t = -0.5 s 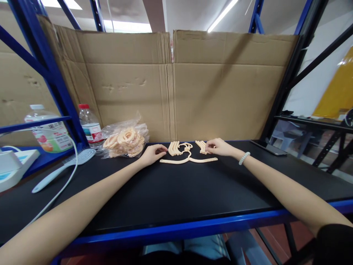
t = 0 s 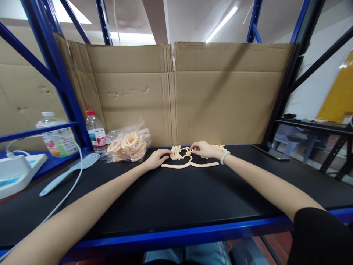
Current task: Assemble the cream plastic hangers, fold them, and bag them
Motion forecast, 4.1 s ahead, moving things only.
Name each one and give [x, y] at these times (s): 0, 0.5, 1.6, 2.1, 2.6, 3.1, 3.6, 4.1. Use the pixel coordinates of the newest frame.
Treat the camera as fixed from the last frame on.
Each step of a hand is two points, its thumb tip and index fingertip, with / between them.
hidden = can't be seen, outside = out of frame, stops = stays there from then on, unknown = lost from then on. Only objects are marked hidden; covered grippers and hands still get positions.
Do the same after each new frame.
cream hanger arm: [172, 154] [170, 155] [161, 148] [175, 148] [176, 161] [174, 165] [174, 164] [173, 161]
cream hanger hook: [188, 149] [186, 149] [196, 148] [202, 144] [194, 154] [193, 155] stops
left hand: [169, 156]/[173, 154] [169, 158]/[173, 158] [161, 148]/[163, 148] [176, 149]/[176, 152] [186, 168]/[179, 159] [184, 170]/[179, 169] [188, 170]/[182, 170] [190, 170]/[182, 163]
right hand: [193, 151]/[190, 151] [188, 154]/[188, 153] [199, 153]/[199, 153] [198, 156]/[200, 155] [191, 165]/[192, 166] [190, 165]/[192, 167] [189, 167]/[194, 168] [189, 169]/[192, 170]

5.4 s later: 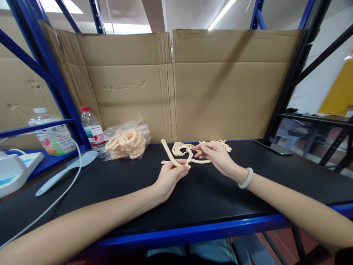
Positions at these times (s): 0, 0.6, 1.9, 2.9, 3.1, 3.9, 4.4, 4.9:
cream hanger arm: [170, 155] [170, 159] [172, 153] [176, 165] stops
cream hanger hook: [188, 152] [183, 159] [188, 156] [191, 154] [191, 156] stops
cream hanger arm: [200, 148] [196, 143] [202, 148] [203, 165] stops
left hand: [189, 167]/[187, 162] [193, 171]/[188, 166] [189, 163]/[185, 161] [169, 165]/[168, 164] [169, 166]/[169, 164] [170, 167]/[171, 164] [169, 165]/[170, 163] [167, 169]/[168, 165]
right hand: [200, 146]/[196, 149] [194, 159]/[194, 155] [192, 163]/[195, 159] [212, 165]/[213, 163] [212, 166]/[213, 164] [213, 165]/[211, 163] stops

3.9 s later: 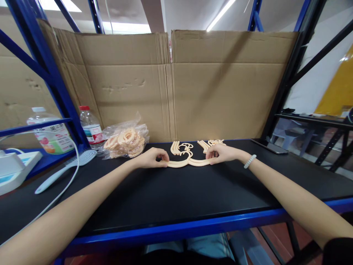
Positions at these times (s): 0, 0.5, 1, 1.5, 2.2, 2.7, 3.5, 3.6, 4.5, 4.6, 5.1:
cream hanger hook: [188, 146] [188, 146] [188, 146] [188, 146] [188, 146] [188, 146] [188, 146] [187, 145] [197, 137] [197, 140] [192, 142]
left hand: [168, 166]/[169, 163] [167, 163]/[168, 162] [165, 168]/[167, 164] [165, 168]/[166, 164] [165, 155]/[165, 158] [166, 154]/[166, 157] [172, 150]/[171, 150] [173, 150]/[171, 149] [169, 151]/[169, 148] [167, 151]/[167, 148] [170, 154]/[172, 151]
right hand: [210, 164]/[208, 162] [211, 164]/[207, 161] [210, 164]/[208, 163] [210, 163]/[208, 163] [208, 153]/[205, 155] [210, 149]/[210, 153] [194, 146]/[190, 146] [192, 147]/[189, 147] [200, 136]/[199, 136] [201, 138]/[199, 139] [194, 150]/[196, 146]

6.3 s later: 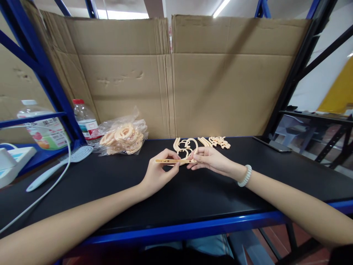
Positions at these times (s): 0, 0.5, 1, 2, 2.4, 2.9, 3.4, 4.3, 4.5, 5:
cream hanger arm: [170, 160] [172, 161] [171, 157] [164, 158] [164, 157] [164, 157] [162, 166] [164, 164] [164, 164] [161, 162]
cream hanger hook: [193, 145] [192, 145] [193, 149] [184, 151] [180, 150] [180, 150] [177, 161] [177, 162] [177, 162] [176, 157]
cream hanger arm: [202, 142] [202, 142] [202, 142] [202, 142] [203, 142] [200, 134] [197, 136] [191, 151] [190, 154] [187, 152]
left hand: [179, 164]/[177, 162] [181, 165]/[179, 163] [182, 164]/[178, 161] [187, 166]/[185, 164] [187, 164]/[183, 163] [187, 166]/[184, 165] [188, 171]/[185, 169] [191, 174]/[187, 171] [190, 175]/[186, 172] [188, 172]/[182, 169]
right hand: [191, 157]/[192, 159] [190, 157]/[191, 159] [189, 159]/[193, 161] [205, 141]/[203, 141] [203, 148]/[202, 151] [206, 134]/[203, 135] [194, 154]/[194, 146] [189, 167]/[186, 164] [189, 169]/[186, 166] [188, 171]/[187, 167]

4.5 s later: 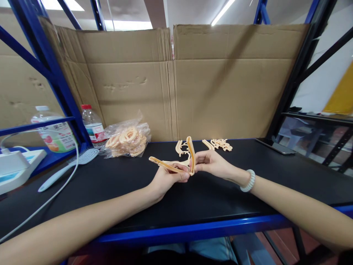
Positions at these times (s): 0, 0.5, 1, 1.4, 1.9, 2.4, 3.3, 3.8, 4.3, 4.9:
cream hanger arm: [167, 166] [165, 163] [166, 157] [168, 149] [174, 171] [177, 167] stops
cream hanger hook: [180, 163] [179, 159] [179, 150] [192, 140] [188, 157] stops
cream hanger arm: [192, 155] [190, 154] [204, 155] [207, 153] [204, 169] [201, 168] [202, 169] [200, 169] [204, 170] [204, 167]
left hand: [193, 177]/[189, 173] [190, 173]/[184, 171] [187, 164]/[182, 163] [169, 150]/[166, 147] [168, 170]/[167, 169] [174, 168]/[176, 165] [178, 173]/[181, 167] [178, 173]/[183, 167] [177, 173]/[182, 168] [175, 170]/[179, 167]
right hand: [192, 170]/[189, 168] [191, 173]/[190, 169] [192, 164]/[196, 159] [212, 155]/[213, 152] [215, 167]/[215, 165] [204, 166]/[202, 160] [200, 170]/[193, 161] [195, 176]/[186, 163] [206, 174]/[197, 156] [210, 168]/[205, 163]

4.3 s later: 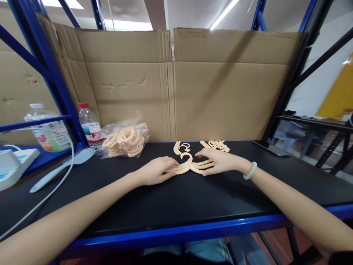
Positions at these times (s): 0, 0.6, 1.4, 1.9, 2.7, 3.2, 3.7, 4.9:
cream hanger arm: [175, 148] [175, 148] [175, 148] [175, 148] [175, 148] [175, 148] [173, 147] [165, 154]
cream hanger hook: [186, 146] [186, 146] [186, 146] [186, 146] [186, 146] [186, 146] [185, 145] [197, 143]
left hand: [175, 174]/[180, 169] [172, 171]/[177, 168] [170, 169]/[175, 165] [165, 168]/[169, 164] [164, 170]/[160, 168] [173, 150]/[173, 150] [175, 147]/[173, 143] [178, 158]/[172, 157]
right hand: [203, 175]/[195, 157] [208, 169]/[202, 164] [207, 168]/[202, 164] [207, 167]/[202, 164] [206, 167]/[201, 163] [189, 148]/[194, 151] [186, 149]/[189, 151] [191, 155]/[192, 156]

